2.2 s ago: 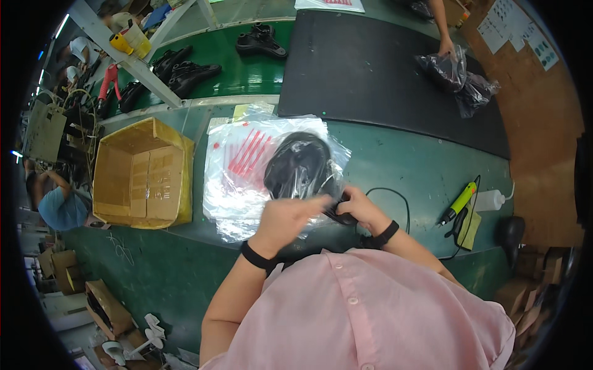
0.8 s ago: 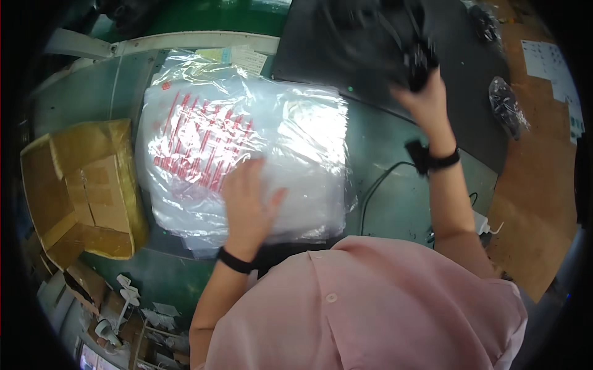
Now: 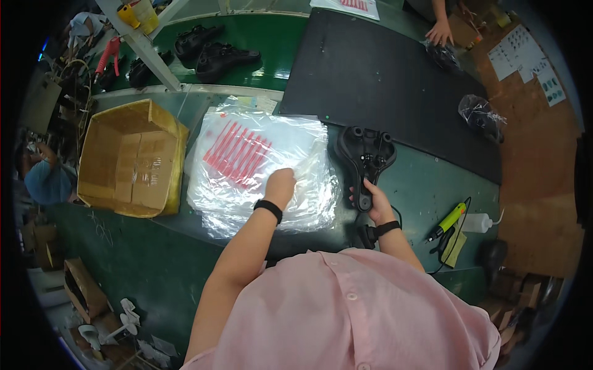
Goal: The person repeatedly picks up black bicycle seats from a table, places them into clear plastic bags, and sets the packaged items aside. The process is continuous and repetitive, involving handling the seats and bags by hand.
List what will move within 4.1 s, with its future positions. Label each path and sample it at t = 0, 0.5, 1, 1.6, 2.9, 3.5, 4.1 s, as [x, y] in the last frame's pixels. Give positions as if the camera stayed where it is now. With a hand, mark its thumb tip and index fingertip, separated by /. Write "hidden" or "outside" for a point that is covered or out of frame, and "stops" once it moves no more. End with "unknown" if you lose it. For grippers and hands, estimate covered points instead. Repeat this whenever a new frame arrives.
black bicycle seat: [364, 159] [297, 149] [325, 142] [292, 172] [460, 72] stops
black bicycle seat: [222, 60] [222, 60] [222, 60] [222, 60] [252, 70] [350, 134] [297, 185]
clear plastic bag with red print: [264, 166] [259, 168] [263, 181] [287, 168] [461, 72] stops
left hand: [294, 181]/[290, 181] [290, 177]/[293, 178] [225, 167]/[232, 168] [303, 209]/[310, 203] [285, 197]/[281, 203] [297, 191]/[295, 193] [260, 169]/[268, 171]
right hand: [365, 181]/[357, 183] [305, 185]/[302, 173] [327, 181]/[336, 156] [312, 205]/[313, 192] [267, 78]/[270, 81] [346, 184]/[352, 166] [329, 213]/[333, 194]

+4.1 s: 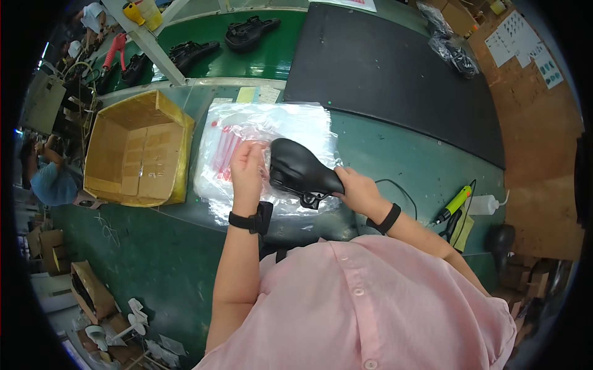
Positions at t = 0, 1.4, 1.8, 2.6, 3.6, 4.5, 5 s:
black bicycle seat: [302, 172] [460, 63] [460, 63] [460, 63] hidden hidden hidden
black bicycle seat: [248, 33] [285, 40] [279, 51] [367, 164] [350, 191] [348, 189] [345, 191]
clear plastic bag with red print: [264, 166] [461, 63] [461, 63] [461, 63] hidden hidden hidden
left hand: [266, 150]/[274, 152] [309, 211]/[315, 202] [310, 208]/[310, 195] [320, 151]/[309, 138] [334, 173]/[330, 167] stops
right hand: [335, 195]/[338, 176] [301, 32]/[292, 20] [296, 52]/[283, 68] [393, 186]/[363, 208] [357, 201]/[373, 199] [356, 200]/[374, 190] [337, 185]/[371, 158]

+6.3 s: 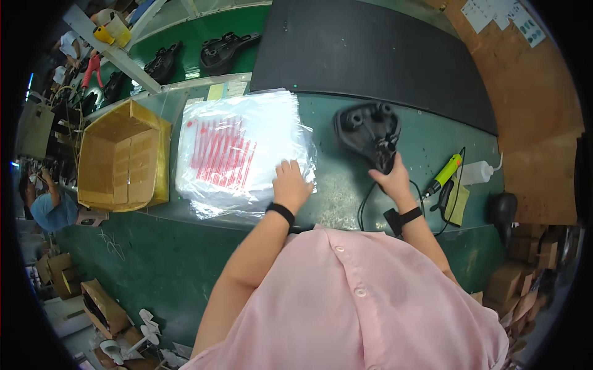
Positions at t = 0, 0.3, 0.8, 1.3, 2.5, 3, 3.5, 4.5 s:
black bicycle seat: [370, 132] [365, 152] [328, 139] [295, 129] [326, 106] [389, 2] stops
black bicycle seat: [225, 51] [225, 51] [225, 51] [225, 51] [225, 51] [225, 51] [228, 60] [344, 143]
clear plastic bag with red print: [243, 153] [241, 157] [234, 157] [239, 171] [333, 115] [389, 3] stops
clear plastic bag with red print: hidden hidden hidden hidden [261, 176] [261, 176] [245, 165] [240, 154]
left hand: [306, 180]/[294, 163] [284, 182]/[282, 178] [278, 170]/[275, 170] [217, 160]/[221, 163] [347, 199]/[353, 178] [292, 185]/[292, 161] [256, 163]/[257, 152] [264, 161]/[261, 166]
right hand: [372, 171]/[394, 151] [365, 175]/[370, 170] [333, 173]/[323, 164] [294, 157]/[297, 148] [338, 128]/[335, 125] [264, 42]/[255, 25] [260, 66]/[258, 59] [361, 180]/[376, 159]

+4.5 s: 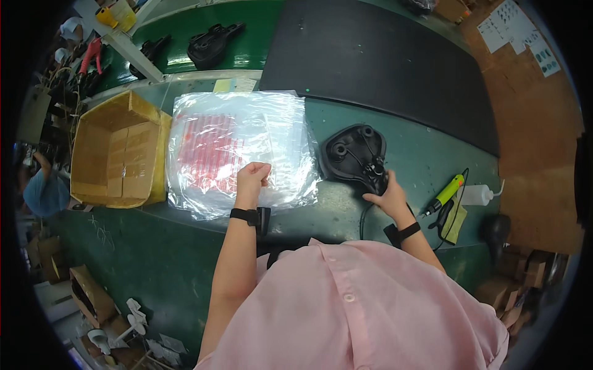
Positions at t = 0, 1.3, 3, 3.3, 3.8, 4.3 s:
black bicycle seat: [356, 157] [271, 139] [291, 151] [328, 147] [261, 165] [285, 136]
clear plastic bag with red print: [243, 153] [237, 158] [237, 154] [258, 170] [265, 168] [297, 147]
left hand: [270, 165]/[266, 170] [274, 185]/[273, 182] [292, 192]/[285, 185] [232, 171]/[233, 170] [221, 163]/[229, 164] [313, 218]/[320, 212]
right hand: [367, 195]/[383, 174] [280, 176]/[281, 164] [296, 180]/[292, 171] [324, 179]/[330, 162] [305, 180]/[297, 160] [304, 172]/[306, 157]

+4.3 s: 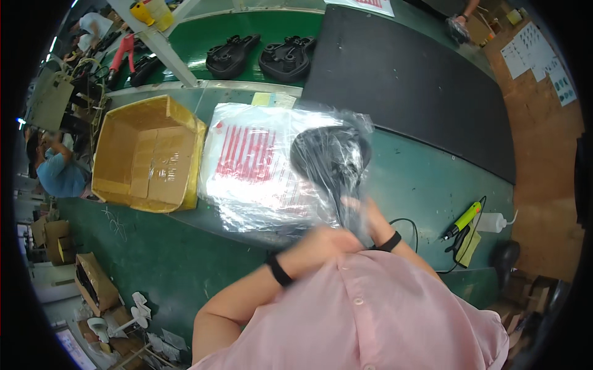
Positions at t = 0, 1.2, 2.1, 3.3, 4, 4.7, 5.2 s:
black bicycle seat: [332, 162] [474, 53] [474, 53] hidden hidden hidden hidden
black bicycle seat: [287, 58] [304, 65] [390, 171] [304, 173] [462, 86] [466, 57] [466, 57]
black bicycle seat: [230, 55] [230, 55] [230, 55] [230, 55] [230, 55] [248, 48] [355, 115]
clear plastic bag with red print: [334, 168] [474, 53] [474, 53] hidden hidden hidden hidden
clear plastic bag with red print: [259, 162] [259, 162] [280, 164] [293, 174] [465, 87] [467, 57] [467, 57]
left hand: [352, 241]/[358, 235] [276, 172]/[269, 155] [309, 175]/[306, 173] [289, 173]/[293, 165] [331, 183]/[325, 155] [309, 193]/[310, 185] [297, 187]/[294, 194]
right hand: [345, 197]/[345, 181] [339, 82]/[335, 81] [391, 207]/[410, 193] [333, 201]/[333, 182] [425, 73]/[420, 71] [321, 68]/[309, 60] [400, 165]/[364, 174]

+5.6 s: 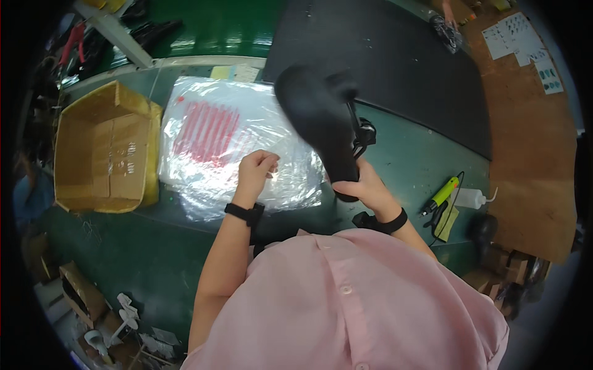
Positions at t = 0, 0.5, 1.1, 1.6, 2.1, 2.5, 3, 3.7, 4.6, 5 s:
black bicycle seat: [324, 120] [297, 156] [265, 176] [274, 152] [241, 167] [281, 129] [435, 28] [435, 28] [435, 28] hidden
black bicycle seat: [153, 35] [153, 35] [153, 35] [153, 35] [153, 35] [153, 35] [153, 35] [211, 20] [347, 163] [322, 146]
clear plastic bag with red print: [239, 143] [238, 143] [241, 142] [231, 143] [224, 153] [293, 137] [435, 29] [435, 29] [435, 29] hidden
clear plastic bag with red print: hidden hidden hidden hidden hidden [223, 132] [223, 132] [228, 129] [239, 143] [236, 149]
left hand: [273, 155]/[275, 161] [230, 151]/[235, 150] [225, 151]/[232, 149] [204, 159]/[207, 155] [215, 177]/[215, 169] [357, 238]/[372, 214] [295, 179]/[297, 148] [281, 181]/[277, 169] [257, 170]/[255, 173] [270, 159]/[272, 161]
right hand: [336, 185]/[333, 158] [316, 191]/[317, 177] [310, 195]/[302, 174] [302, 195]/[304, 167] [280, 192]/[273, 170] [288, 169]/[297, 154] [295, 21]/[300, 12] [266, 45]/[240, 67] [343, 184]/[346, 172] [315, 177]/[306, 168]

